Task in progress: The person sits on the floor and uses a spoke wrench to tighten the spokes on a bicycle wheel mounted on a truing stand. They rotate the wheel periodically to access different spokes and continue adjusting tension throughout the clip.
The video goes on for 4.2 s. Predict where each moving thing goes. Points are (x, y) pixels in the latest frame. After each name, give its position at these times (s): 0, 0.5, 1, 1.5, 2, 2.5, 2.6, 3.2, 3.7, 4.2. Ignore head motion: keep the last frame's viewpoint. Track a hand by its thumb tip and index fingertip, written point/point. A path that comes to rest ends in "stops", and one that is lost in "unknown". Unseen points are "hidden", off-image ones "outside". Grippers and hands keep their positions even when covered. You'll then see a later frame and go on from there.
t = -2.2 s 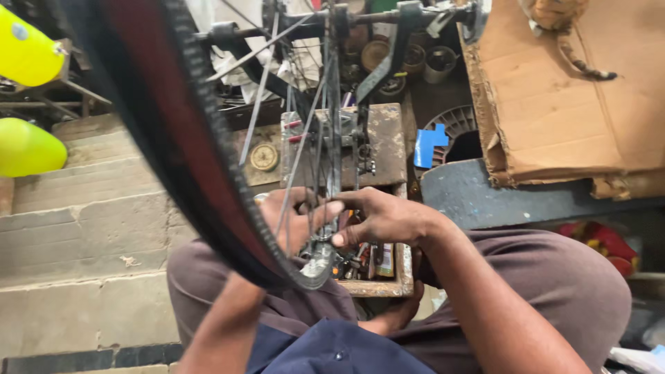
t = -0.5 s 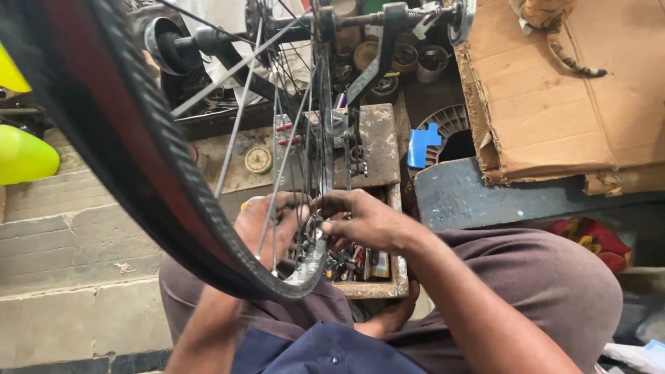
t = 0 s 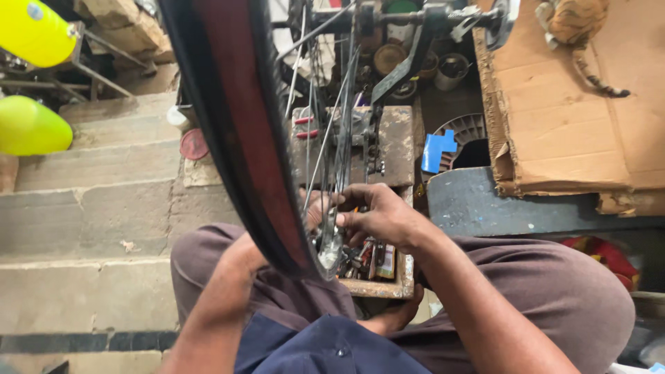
black bicycle wheel with red rim strip: (249, 135) (248, 140) (235, 135) (275, 145) (257, 154) (341, 159) (357, 158) (390, 143) (417, 128) (387, 117)
small round metal spoke wrench: (332, 216) (333, 219) (334, 214) (332, 219) (328, 220) hidden hidden hidden (362, 212) (372, 192)
left hand: (331, 205)/(339, 202) (330, 215)/(328, 202) (322, 220)/(326, 204) (316, 220)/(326, 206) (323, 226)/(331, 209) (324, 226)/(343, 212) (326, 220)/(346, 204) (341, 207)/(359, 196) (360, 204)/(364, 196) (229, 208)/(240, 187)
right hand: (336, 220)/(332, 206) (338, 219)/(333, 202) (343, 210)/(338, 197) (349, 218)/(345, 215) (351, 219)/(346, 217) (381, 226)/(376, 224) (397, 246)/(392, 244) (403, 305)/(397, 298) (380, 238)/(381, 224) (380, 196)/(372, 177)

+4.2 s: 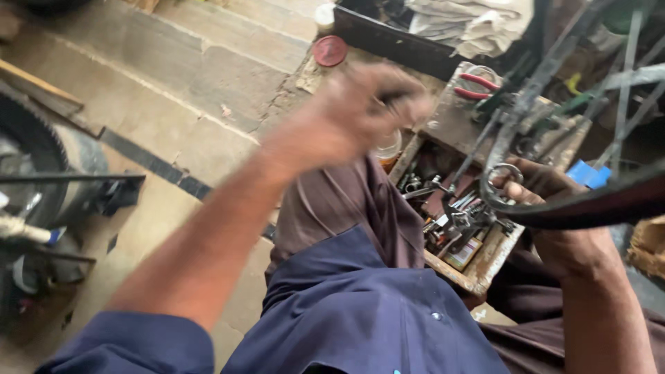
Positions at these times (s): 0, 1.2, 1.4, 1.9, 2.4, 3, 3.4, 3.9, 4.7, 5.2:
black bicycle wheel with red rim strip: (582, 114) (535, 102) (561, 89) (609, 117) (443, 82) (438, 78) (438, 83) (504, 97) (485, 100) (473, 96)
small round metal spoke wrench: (504, 181) (532, 174) (523, 175) (474, 177) (464, 178) (470, 178) (461, 186) hidden hidden hidden
left hand: (433, 111)/(425, 101) (289, 254)/(278, 253) (278, 157)/(282, 163) (443, 158)/(444, 153) (436, 202)/(452, 176) (457, 158)/(466, 162) (448, 188)/(458, 172) (488, 207)/(487, 189) (475, 201)/(477, 189) (469, 196)/(460, 189)
right hand: (515, 188)/(509, 167) (539, 178)/(537, 168) (531, 179)/(526, 162) (479, 179)/(481, 163) (462, 185)/(466, 166) (478, 179)/(477, 162) (470, 192)/(486, 160) (477, 222)/(465, 178) (463, 199)/(460, 188) (469, 194)/(466, 179)

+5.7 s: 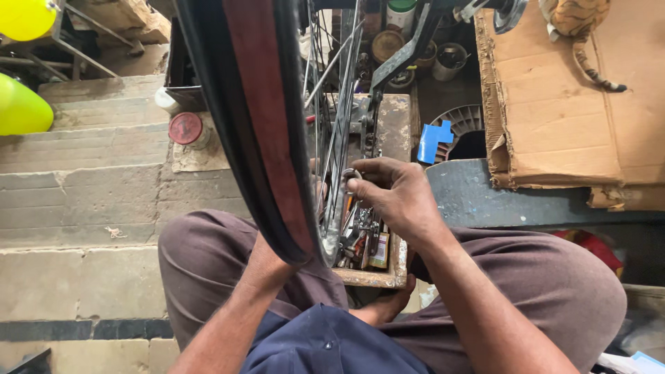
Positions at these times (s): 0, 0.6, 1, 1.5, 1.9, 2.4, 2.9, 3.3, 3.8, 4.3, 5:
black bicycle wheel with red rim strip: (270, 130) (226, 121) (247, 115) (220, 115) (329, 79) (312, 63) (308, 100) (264, 112) (245, 120) (238, 113) (340, 74)
small round metal spoke wrench: (350, 179) (334, 205) (331, 218) (333, 218) hidden hidden hidden (337, 212) (337, 218) (328, 217) hidden
left hand: (313, 202)/(310, 176) (314, 194)/(316, 185) (341, 206)/(325, 203) (326, 203)/(326, 198) (333, 208)/(340, 200) (342, 194)/(330, 197) (333, 221)/(341, 201) (339, 200)/(330, 198) (343, 197)/(328, 195) (335, 203)/(337, 201) (334, 206)/(335, 190)
right hand: (353, 186)/(354, 168) (348, 204)/(348, 178) (339, 222)/(329, 199) (340, 231)/(327, 197) (344, 231)/(329, 205) (342, 225)/(329, 205) (347, 229)/(334, 197) (344, 214)/(335, 190) (338, 218)/(325, 192) (335, 214)/(334, 202) (343, 214)/(336, 202)

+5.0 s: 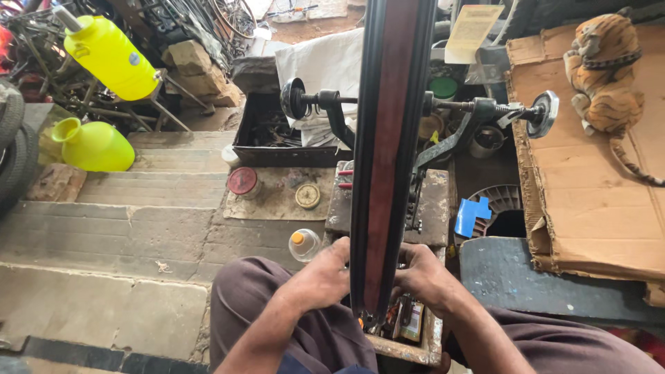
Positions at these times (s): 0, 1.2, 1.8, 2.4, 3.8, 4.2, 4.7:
black bicycle wheel with red rim strip: (387, 151) (264, 164) (269, 167) (286, 173) (257, 171) (260, 171) (263, 171)
small round metal spoke wrench: hidden (365, 267) (370, 263) (370, 291) (362, 283) (369, 279) (367, 290)
left hand: (371, 267)/(373, 253) (364, 247)/(362, 248) (358, 252)/(356, 240) (377, 268)/(370, 260) (362, 268)/(361, 267) (375, 267)/(366, 270) (378, 273)/(359, 261)
right hand: (378, 276)/(372, 263) (367, 274)/(365, 266) (367, 263)/(368, 253) (382, 297)/(366, 250) (368, 287)/(357, 272) (373, 279)/(363, 264) (379, 294)/(360, 261)

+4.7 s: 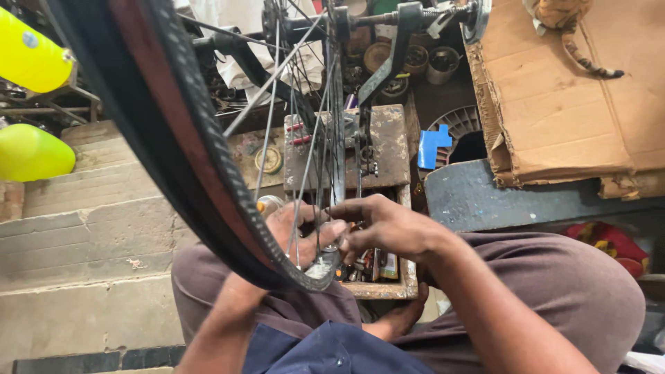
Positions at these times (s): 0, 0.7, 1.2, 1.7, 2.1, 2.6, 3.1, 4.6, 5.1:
black bicycle wheel with red rim strip: (192, 145) (169, 147) (156, 151) (141, 176) (135, 183) (136, 174) (128, 176) (195, 124) (241, 122)
small round metal spoke wrench: (335, 245) (329, 232) (326, 226) (327, 235) (329, 236) (319, 241) (323, 237) (327, 227) (336, 236)
left hand: (341, 227)/(323, 219) (315, 208)/(317, 204) (310, 205)/(310, 201) (320, 212)/(317, 207) (329, 215)/(332, 220) (319, 218)/(329, 224) (317, 221)/(329, 222) (329, 214)/(325, 211) (339, 217)/(331, 213)
right hand: (346, 246)/(324, 218) (325, 235)/(314, 224) (332, 228)/(319, 217) (331, 236)/(321, 227) (324, 233)/(318, 224) (324, 248)/(317, 239) (330, 241)/(324, 224) (332, 228)/(334, 215) (341, 241)/(327, 216)

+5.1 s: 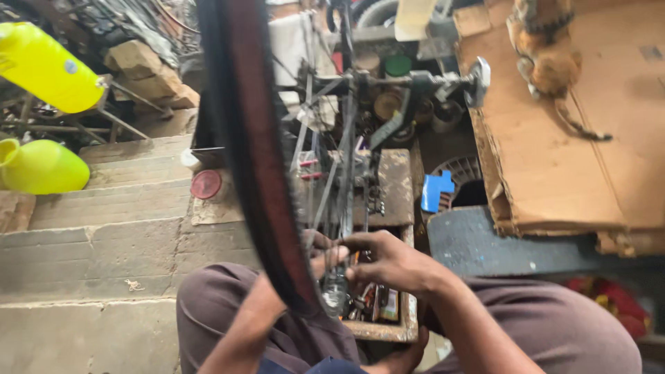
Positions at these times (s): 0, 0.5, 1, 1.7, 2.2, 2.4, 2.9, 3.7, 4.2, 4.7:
black bicycle wheel with red rim strip: (260, 156) (330, 136) (335, 143) (308, 169) (258, 172) (245, 173) (250, 172) (267, 171) (331, 127) (326, 121)
small round metal spoke wrench: (339, 270) (359, 273) (355, 272) (350, 271) (341, 264) (341, 267) (339, 267) (348, 266) (352, 263) (356, 260)
left hand: (344, 252)/(335, 247) (341, 255)/(339, 249) (351, 260)/(349, 247) (333, 275)/(334, 255) (335, 254)/(340, 241) (335, 264)/(344, 249) (348, 265)/(352, 254) (336, 264)/(335, 256) (346, 266)/(353, 262) (350, 259)/(348, 258)
right hand: (344, 276)/(332, 250) (354, 277)/(339, 251) (344, 257)/(339, 251) (355, 272)/(347, 246) (354, 268)/(342, 245) (351, 276)/(341, 245) (343, 269)/(332, 253) (342, 262)/(340, 257) (347, 267)/(337, 252) (346, 255)/(344, 247)

